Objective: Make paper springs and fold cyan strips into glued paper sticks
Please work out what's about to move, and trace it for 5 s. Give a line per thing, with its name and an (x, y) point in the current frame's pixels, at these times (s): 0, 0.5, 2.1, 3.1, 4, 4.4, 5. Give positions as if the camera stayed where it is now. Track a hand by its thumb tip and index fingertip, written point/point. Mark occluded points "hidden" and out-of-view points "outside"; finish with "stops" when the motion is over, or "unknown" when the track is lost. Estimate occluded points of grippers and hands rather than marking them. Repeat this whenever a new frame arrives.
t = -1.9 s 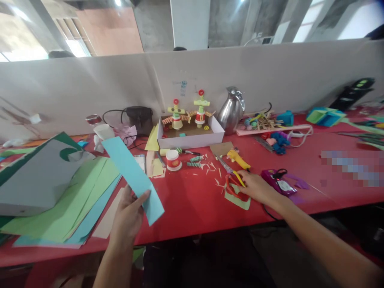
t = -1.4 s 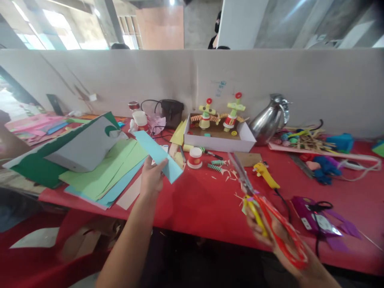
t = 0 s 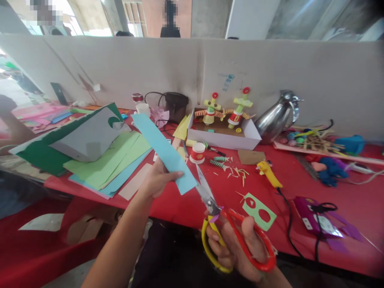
red and yellow scissors: (214, 211) (216, 212) (214, 204) (212, 196) (210, 193) (223, 199) (224, 201)
cyan paper strip: (166, 152) (172, 155) (188, 173) (193, 182) (189, 185) (168, 139) (184, 187)
cyan paper strip: (166, 152) (172, 155) (188, 173) (193, 182) (189, 185) (168, 139) (184, 187)
left hand: (184, 174)/(176, 157) (189, 182)/(182, 162) (188, 163)/(189, 163) (193, 168)/(192, 165) (188, 160)/(185, 158) (165, 144)/(162, 143) (182, 181)/(170, 170)
right hand: (252, 216)/(217, 234) (256, 215)/(217, 232) (248, 210)/(209, 218) (237, 201)/(207, 220) (240, 200)/(206, 214) (256, 208)/(222, 217) (222, 215)/(217, 210)

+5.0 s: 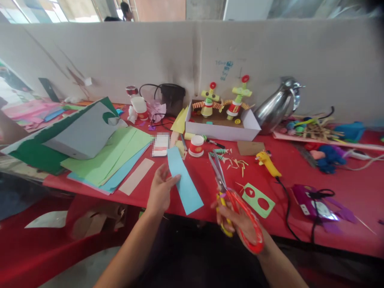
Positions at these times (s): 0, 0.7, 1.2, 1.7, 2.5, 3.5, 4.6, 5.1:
red and yellow scissors: (224, 191) (222, 198) (228, 221) (228, 220) (229, 216) (224, 211) (248, 188) (257, 176)
cyan paper strip: (184, 180) (183, 173) (184, 166) (186, 169) (188, 170) (197, 178) (190, 180) (206, 189)
cyan paper strip: (184, 180) (182, 173) (182, 166) (185, 169) (185, 171) (192, 180) (185, 182) (197, 197)
left hand: (181, 174)/(169, 164) (187, 171)/(182, 163) (186, 162)/(182, 156) (189, 166)/(185, 158) (196, 175)/(187, 158) (204, 183)/(195, 163) (189, 172)/(186, 164) (198, 200)/(201, 177)
right hand: (222, 205)/(217, 201) (227, 206)/(216, 206) outside (251, 226)/(225, 240) (257, 217)/(233, 246) (256, 213)/(227, 240) (243, 195)/(242, 185) (228, 184)/(225, 177)

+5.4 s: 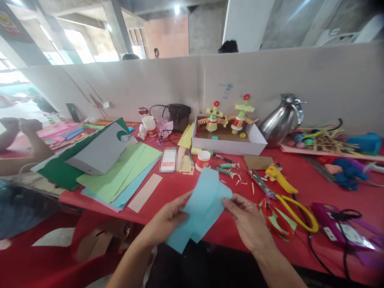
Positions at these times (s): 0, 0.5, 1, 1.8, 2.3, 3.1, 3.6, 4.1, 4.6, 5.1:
cyan paper strip: (211, 210) (210, 192) (201, 200) (207, 197) (207, 197) (207, 197) stops
cyan paper strip: (193, 210) (121, 173) (121, 168) stops
left hand: (190, 215)/(194, 192) (127, 171)/(115, 160) (191, 205)/(195, 201) (193, 196)/(192, 199) (194, 195)/(191, 197) (194, 198)/(188, 200) (180, 195)/(173, 198) (179, 194)/(173, 197) (185, 205)/(196, 201) (203, 220)/(206, 201)
right hand: (223, 199)/(222, 200) (209, 200)/(203, 198) (208, 206)/(204, 204) (227, 201)/(228, 205) (227, 201)/(229, 206) (226, 202)/(231, 206) (235, 203)/(236, 206) (237, 205)/(237, 203) (237, 211)/(227, 203) (217, 225)/(215, 203)

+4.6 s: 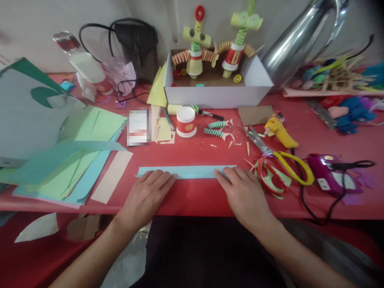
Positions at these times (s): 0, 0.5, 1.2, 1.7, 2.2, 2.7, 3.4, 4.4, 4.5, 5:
cyan paper strip: (188, 172) (188, 171) (191, 172) (190, 172) (182, 178) (181, 179) (181, 180) (181, 180) (181, 180) (185, 181)
left hand: (165, 187)/(178, 178) (189, 197)/(190, 175) (181, 202)/(176, 176) (165, 196)/(154, 172) (194, 178)/(198, 178) (195, 175)/(194, 172) (195, 178)/(203, 172) (195, 183)/(203, 174) (195, 184)/(203, 174) (187, 186)/(193, 179)
right hand: (228, 181)/(215, 172) (206, 199)/(202, 176) (213, 197)/(214, 177) (227, 194)/(228, 177) (224, 190)/(221, 179) (226, 171)/(222, 170) (231, 172)/(223, 170) (233, 184)/(224, 178) (227, 185)/(221, 173) (206, 198)/(205, 176)

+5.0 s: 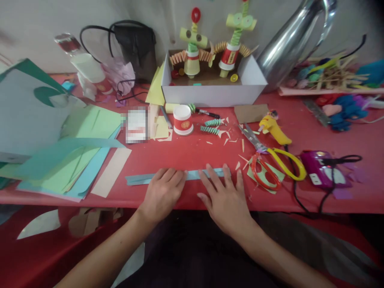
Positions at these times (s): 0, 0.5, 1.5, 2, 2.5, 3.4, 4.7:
left hand: (182, 181)/(188, 175) (144, 184)/(153, 178) (132, 202)/(140, 186) (195, 195)/(181, 173) (137, 196)/(128, 181) (183, 182)/(187, 180) (181, 172)/(186, 170)
right hand: (201, 192)/(200, 171) (202, 193)/(199, 173) (202, 193)/(198, 174) (201, 194)/(198, 175) (202, 192)/(198, 173) (212, 177)/(211, 177) (215, 169)/(211, 170)

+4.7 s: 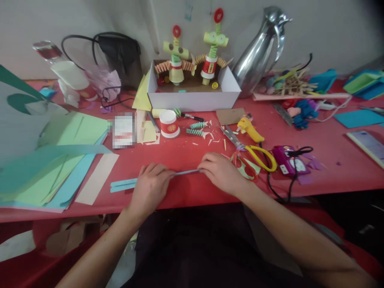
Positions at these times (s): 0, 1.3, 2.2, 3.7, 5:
cyan paper strip: (167, 176) (154, 172) (162, 169) (156, 175) (159, 169)
left hand: (169, 173)/(174, 171) (178, 161)/(189, 153) (163, 168)/(169, 165) (116, 200)/(129, 192) (172, 163)/(178, 160)
right hand: (201, 168)/(198, 169) (198, 155)/(191, 152) (179, 174)/(175, 159) (176, 180)/(171, 164) (189, 169)/(191, 151)

